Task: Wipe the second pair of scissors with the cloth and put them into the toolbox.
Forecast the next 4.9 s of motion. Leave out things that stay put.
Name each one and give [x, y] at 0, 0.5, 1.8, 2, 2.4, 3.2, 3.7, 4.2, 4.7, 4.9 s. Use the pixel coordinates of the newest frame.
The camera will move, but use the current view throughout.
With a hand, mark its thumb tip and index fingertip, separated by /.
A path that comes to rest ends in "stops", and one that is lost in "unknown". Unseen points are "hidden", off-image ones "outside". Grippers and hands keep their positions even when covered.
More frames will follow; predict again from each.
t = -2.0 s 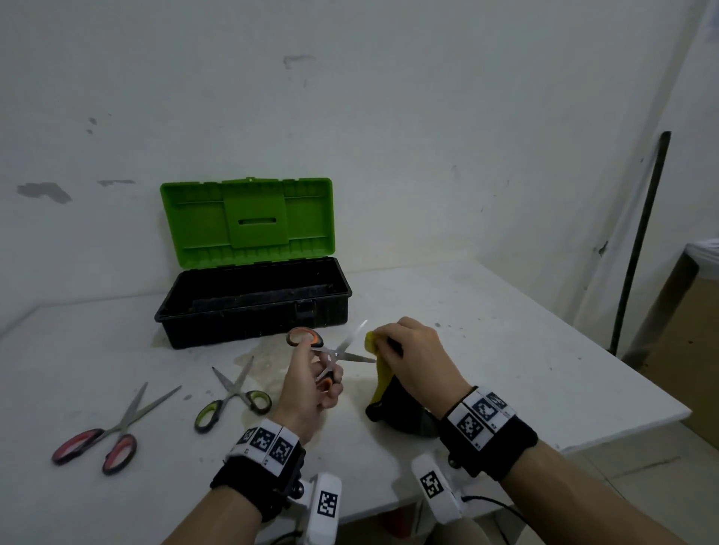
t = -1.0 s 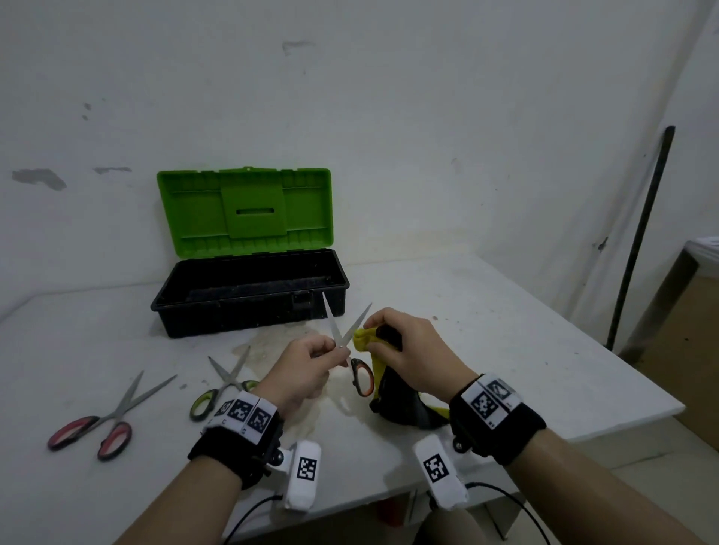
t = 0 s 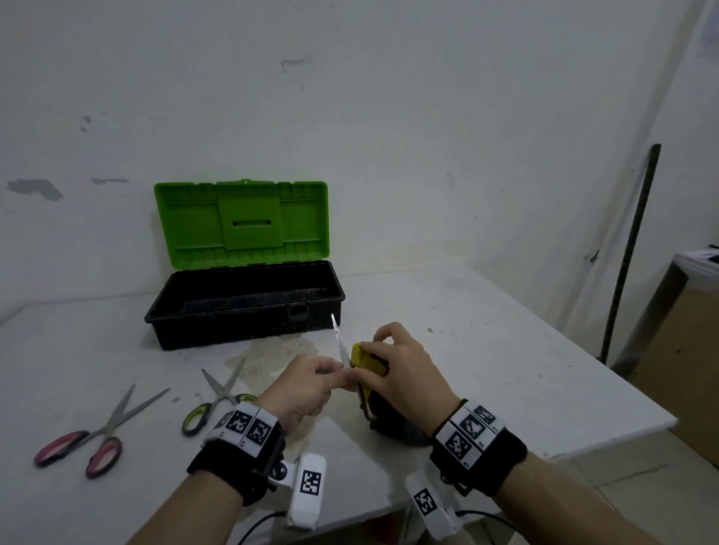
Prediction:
orange-handled scissors: [346, 360] [346, 364] [345, 367] [345, 365] [347, 366] [339, 367] [320, 355] stops
yellow and black cloth: [385, 407] [393, 403] [401, 393] [393, 410] [396, 403] [385, 409] [378, 402] [373, 396] [378, 390] [380, 392]
left hand: [353, 369]/[351, 381] [348, 371]/[347, 386] [346, 373]/[346, 388] [349, 370]/[346, 384] [349, 372]/[348, 386] [332, 371]/[332, 360] [315, 338]/[321, 349] [324, 346]/[330, 365] stops
right hand: [351, 371]/[357, 356] [375, 344]/[367, 338] [388, 325]/[386, 331] [364, 354]/[359, 352] [370, 340]/[365, 337] [354, 350]/[348, 349] [348, 348]/[344, 344] [345, 340]/[341, 337] [357, 329]/[353, 327] [356, 329]/[353, 326]

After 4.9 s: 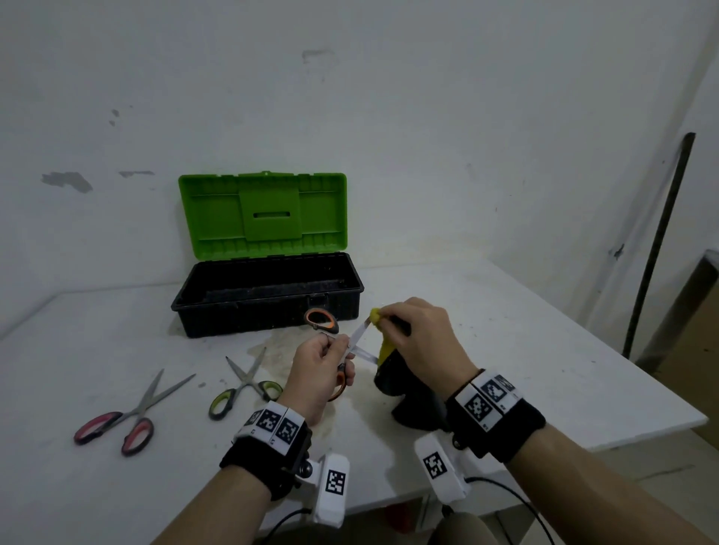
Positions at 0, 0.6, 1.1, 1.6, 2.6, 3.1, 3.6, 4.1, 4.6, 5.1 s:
yellow and black cloth: [402, 382] [406, 381] [407, 374] [393, 396] [383, 398] [379, 402] [376, 406] [386, 405] [386, 411] [392, 407]
left hand: [343, 336]/[348, 355] [351, 338]/[353, 354] [346, 338]/[349, 356] [344, 336]/[351, 353] [330, 326]/[345, 335] [322, 325]/[351, 338] [324, 326]/[354, 337] [323, 327]/[347, 336] [317, 326]/[348, 341] [326, 327]/[355, 341]
right hand: [379, 319]/[375, 317] [385, 317]/[380, 314] [389, 311]/[385, 308] [359, 343]/[355, 346] [349, 341]/[342, 343] [343, 350]/[336, 351] [347, 349]/[343, 355] [356, 348]/[348, 346] [348, 361]/[340, 367] [360, 361]/[350, 364]

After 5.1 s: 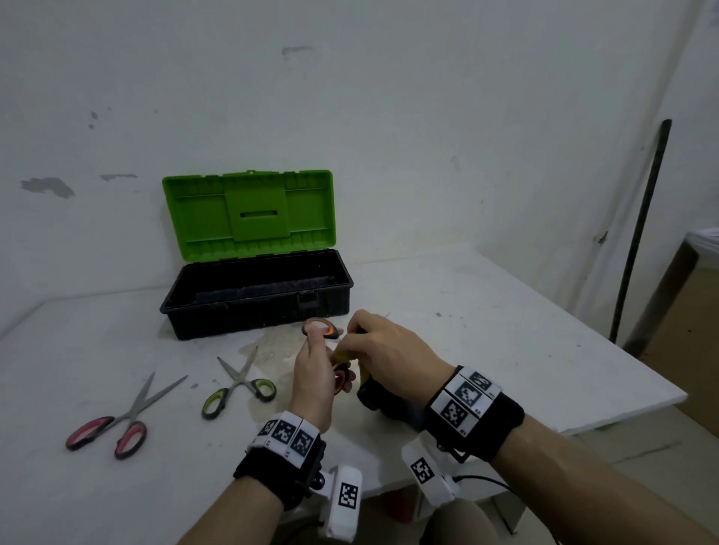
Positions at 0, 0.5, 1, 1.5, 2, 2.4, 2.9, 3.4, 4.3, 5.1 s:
orange-handled scissors: [336, 345] [335, 343] [343, 343] [338, 340] [331, 336] [324, 319] [348, 318] [365, 309] [335, 302] [294, 259]
yellow and black cloth: [382, 397] [376, 398] [383, 392] [373, 391] [387, 398] [412, 367] [409, 380] stops
left hand: [316, 322]/[345, 335] [312, 325]/[339, 334] [323, 326]/[345, 347] [321, 326]/[341, 344] [309, 323]/[325, 339] [303, 307]/[320, 324] [327, 308]/[347, 326] [308, 306]/[321, 303] [323, 324]/[325, 321] [184, 260]/[184, 265]
right hand: [350, 354]/[341, 357] [346, 352]/[339, 353] [359, 335]/[355, 336] [352, 335]/[350, 338] [373, 342]/[369, 344] [410, 303]/[409, 302] [356, 352]/[358, 362] [375, 334]/[376, 346] [340, 310]/[352, 315] [289, 262]/[311, 268]

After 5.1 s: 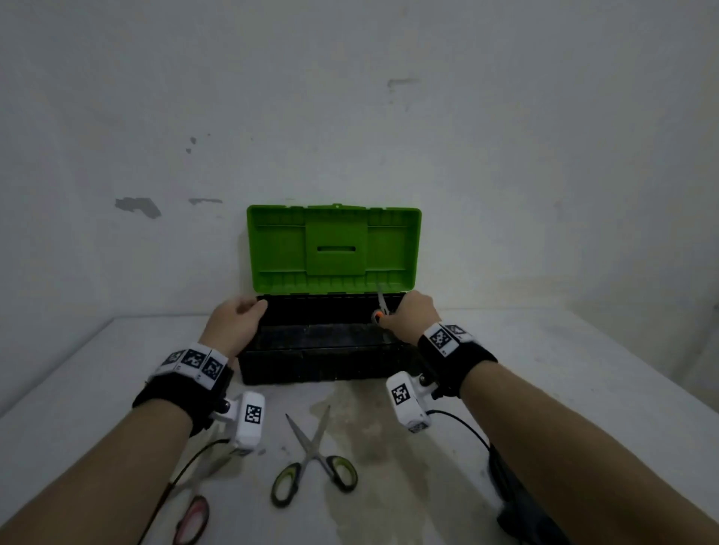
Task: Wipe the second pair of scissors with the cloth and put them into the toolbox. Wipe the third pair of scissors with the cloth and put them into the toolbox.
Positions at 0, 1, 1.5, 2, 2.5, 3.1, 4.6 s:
green-handled scissors: [312, 454] [312, 454] [312, 454] [312, 454] [312, 449] [373, 412] [455, 421]
yellow and black cloth: [521, 503] [521, 503] [521, 503] [521, 503] [532, 486] [527, 474] [539, 518]
left hand: [266, 300]/[263, 304] [239, 331]/[248, 335] [289, 374]/[283, 370] [317, 448]/[297, 459] [303, 460]/[291, 454] [366, 423]/[366, 437] [465, 431]/[461, 455]
right hand: [374, 312]/[401, 323] [345, 340]/[355, 343] [435, 355]/[440, 361] [547, 427]/[543, 425] [511, 417]/[531, 428] [497, 362]/[503, 370] [474, 430]/[466, 401]

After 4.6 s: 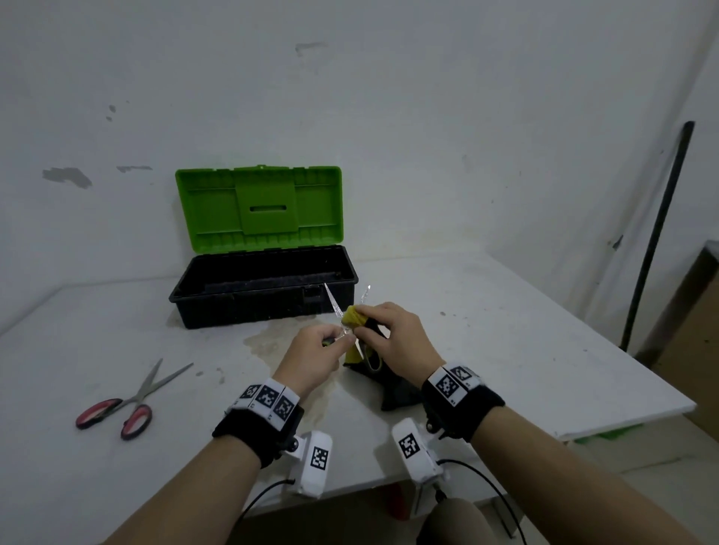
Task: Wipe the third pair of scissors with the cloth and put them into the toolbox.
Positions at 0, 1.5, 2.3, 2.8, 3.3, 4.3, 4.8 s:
green-handled scissors: [346, 326] [348, 336] [346, 334] [344, 334] [346, 331] [338, 339] [343, 328]
yellow and black cloth: [384, 371] [395, 366] [399, 357] [393, 365] [392, 376] [399, 362] [391, 364]
left hand: [353, 332]/[348, 349] [353, 338]/[345, 356] [351, 337]/[344, 353] [348, 334]/[341, 350] [348, 333]/[345, 348] [326, 347]/[330, 347] [333, 328]/[332, 324]
right hand: [358, 330]/[353, 309] [369, 311]/[364, 309] [381, 291]/[377, 290] [364, 307]/[360, 309] [355, 321]/[353, 318] [387, 296]/[386, 297] [369, 303]/[367, 302]

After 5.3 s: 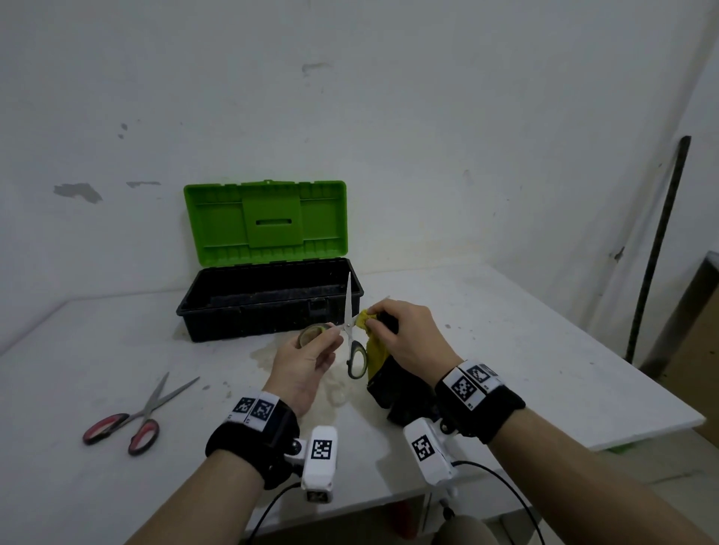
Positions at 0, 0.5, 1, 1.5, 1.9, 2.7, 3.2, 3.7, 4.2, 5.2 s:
green-handled scissors: [348, 328] [344, 343] [337, 343] [341, 344] [341, 342] stops
left hand: [337, 331]/[332, 328] [332, 329]/[334, 334] [332, 328]/[339, 339] [336, 335]/[339, 344] [335, 331]/[339, 342] [337, 327]/[343, 332] stops
right hand: [369, 318]/[367, 315] [365, 327]/[360, 321] [362, 327]/[362, 318] [385, 308]/[382, 305] [381, 311]/[378, 310] [366, 318]/[364, 317] [381, 305]/[377, 308] [383, 303]/[382, 305] [384, 304]/[382, 306] [365, 320]/[364, 324]

